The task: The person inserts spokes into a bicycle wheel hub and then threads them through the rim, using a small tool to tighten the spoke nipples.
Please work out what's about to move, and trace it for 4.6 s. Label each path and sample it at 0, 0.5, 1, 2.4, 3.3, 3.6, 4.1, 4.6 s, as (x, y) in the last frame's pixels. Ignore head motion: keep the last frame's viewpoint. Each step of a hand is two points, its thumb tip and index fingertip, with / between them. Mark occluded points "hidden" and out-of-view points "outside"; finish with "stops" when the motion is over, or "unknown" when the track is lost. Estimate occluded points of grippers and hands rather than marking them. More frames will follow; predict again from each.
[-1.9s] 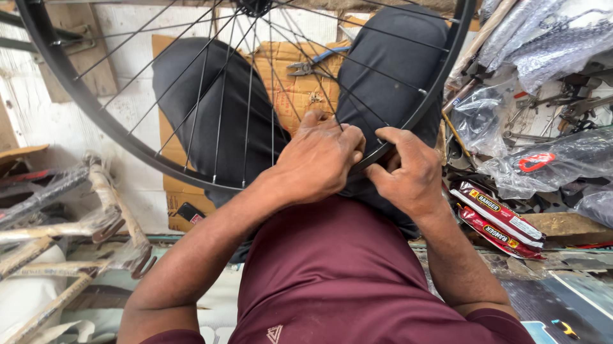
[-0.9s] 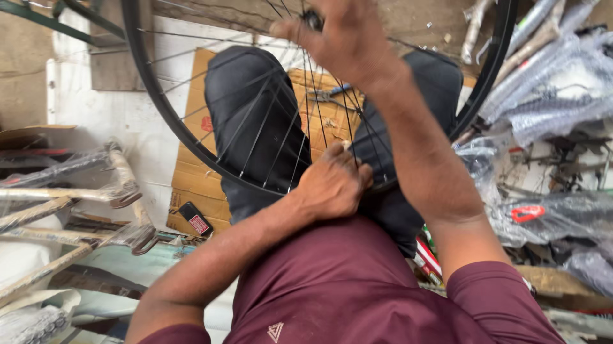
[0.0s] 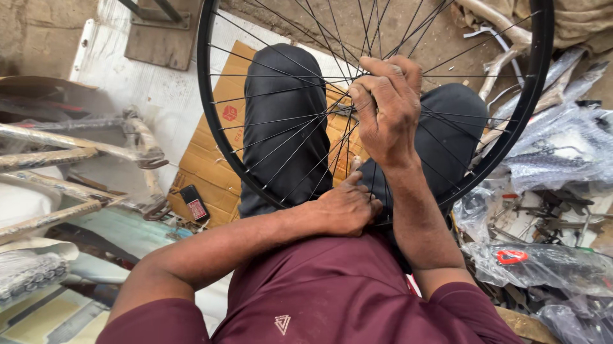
black spoked bicycle wheel: (368, 94) (367, 93) (363, 84) (367, 75) (362, 80) (362, 80) (380, 81) (378, 75)
left hand: (371, 218)/(370, 212) (375, 224)/(369, 218) (343, 33)/outside (393, 4)/outside (220, 90)/(214, 67) (242, 127)/(221, 102) (244, 130)/(221, 103) (351, 192)/(358, 185)
right hand: (352, 86)/(358, 83) (354, 87)/(359, 84) (356, 83)/(361, 78) (351, 78)/(358, 72) (355, 76)/(359, 73) (355, 75)/(358, 74) (464, 78)/(461, 72) (445, 130)/(450, 127)

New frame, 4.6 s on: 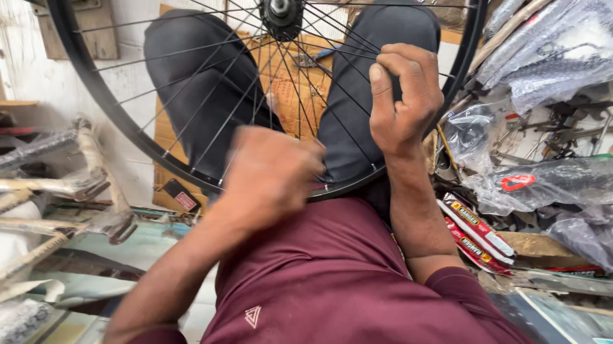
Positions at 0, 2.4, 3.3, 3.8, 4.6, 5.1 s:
black spoked bicycle wheel: (281, 15) (257, 5) (255, 44) (258, 43) (255, 36) (290, 12)
left hand: (294, 164)/(298, 154) (363, 149)/(372, 142) (363, 157)/(369, 157) (365, 158)/(366, 161) (374, 161)/(367, 159) (358, 175)/(345, 173)
right hand: (379, 64)/(382, 58) (458, 62)/(461, 62) (373, 176)/(387, 178) (372, 172)/(389, 173) (373, 166)/(391, 167) (384, 190)/(397, 171)

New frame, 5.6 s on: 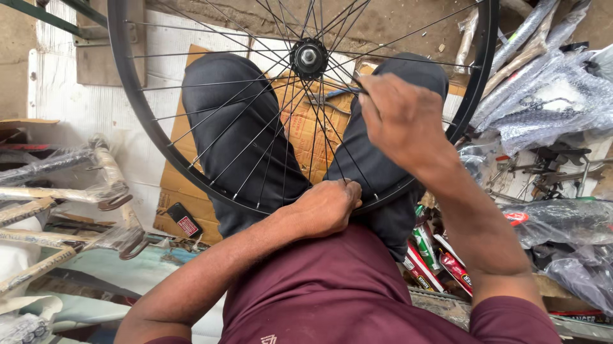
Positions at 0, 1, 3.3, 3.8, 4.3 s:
black spoked bicycle wheel: (308, 59) (342, 67) (337, 93) (340, 91) (321, 87)
left hand: (358, 204)/(348, 201) (361, 214)/(351, 207) (340, 223)/(338, 218) (345, 221)/(335, 212) (325, 214)/(326, 205)
right hand: (362, 95)/(362, 77) outside/(288, 15) unknown

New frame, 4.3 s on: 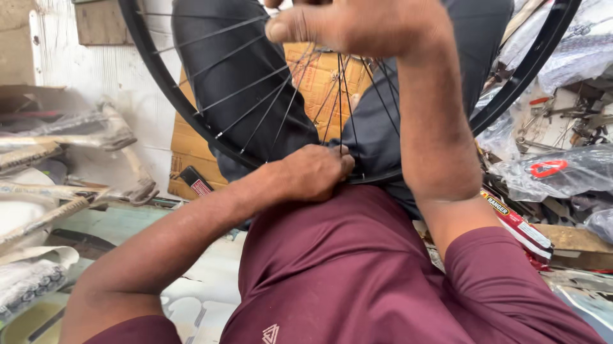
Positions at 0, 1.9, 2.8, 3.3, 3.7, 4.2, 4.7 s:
black spoked bicycle wheel: (335, 24) hidden (303, 3) outside outside outside outside
left hand: (342, 176)/(343, 167) (214, 89)/(209, 84) (308, 129)/(300, 123) (350, 103)/(340, 80) (355, 104)/(349, 66) (351, 103)/(349, 74) (342, 98)/(341, 78)

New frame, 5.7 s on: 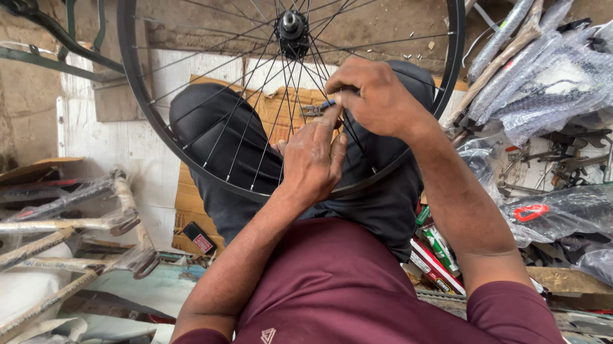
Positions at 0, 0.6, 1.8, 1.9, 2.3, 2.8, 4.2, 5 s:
black spoked bicycle wheel: (292, 33) (269, 22) (263, 24) (262, 22) (264, 13) (289, 6) (261, 71) (261, 74)
thin black spoke: (320, 81) hidden (308, 98) (309, 99) hidden hidden (340, 100) (341, 102)
small silver spoke nipple: hidden hidden hidden hidden hidden hidden (385, 173) (373, 166)
left hand: (345, 138)/(338, 106) (348, 160)/(334, 159) (363, 164)/(348, 164) (364, 164)/(350, 162) (360, 160)/(350, 157) (355, 158)/(351, 153) (354, 155)/(355, 151) (356, 158)/(359, 154)
right hand: (339, 93)/(334, 83) (438, 50)/(448, 32) (412, 38)/(410, 39) (412, 38)/(410, 37) (434, 52)/(436, 43) (389, 143)/(387, 136) (385, 179)/(390, 175) (376, 173)/(389, 173)

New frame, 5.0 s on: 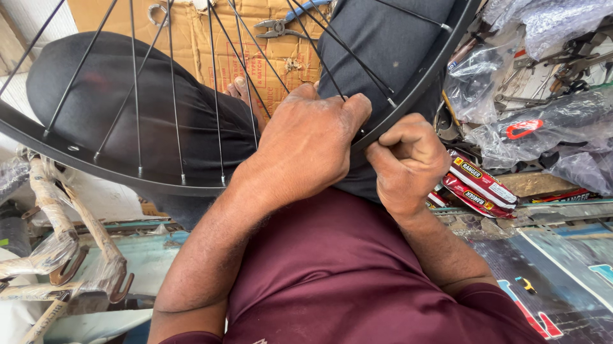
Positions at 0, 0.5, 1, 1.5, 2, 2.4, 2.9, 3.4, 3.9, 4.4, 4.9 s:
black spoked bicycle wheel: (187, 14) (188, 14) (189, 18) (196, 17) outside outside outside outside outside outside outside
thin black spoke: (316, 50) (318, 53) (319, 54) (324, 54) (314, 44) (297, 25) hidden hidden hidden hidden hidden
left hand: (343, 128)/(347, 123) (342, 128)/(351, 126) (341, 126)/(353, 126) (352, 125)/(354, 126) (363, 124)/(353, 120) (367, 125)/(352, 124) (354, 127)/(344, 113) (353, 136)/(343, 129) (360, 134)/(348, 127) (367, 134)/(351, 131) (366, 133)/(345, 134)
right hand: (369, 140)/(386, 141) (370, 138)/(387, 141) (371, 135)/(385, 135) (364, 131)/(396, 129) (372, 130)/(396, 96) (367, 136)/(389, 93) (362, 139)/(378, 100) (362, 139)/(374, 100) (358, 143)/(371, 103) (362, 145)/(375, 102) (384, 144)/(381, 97)

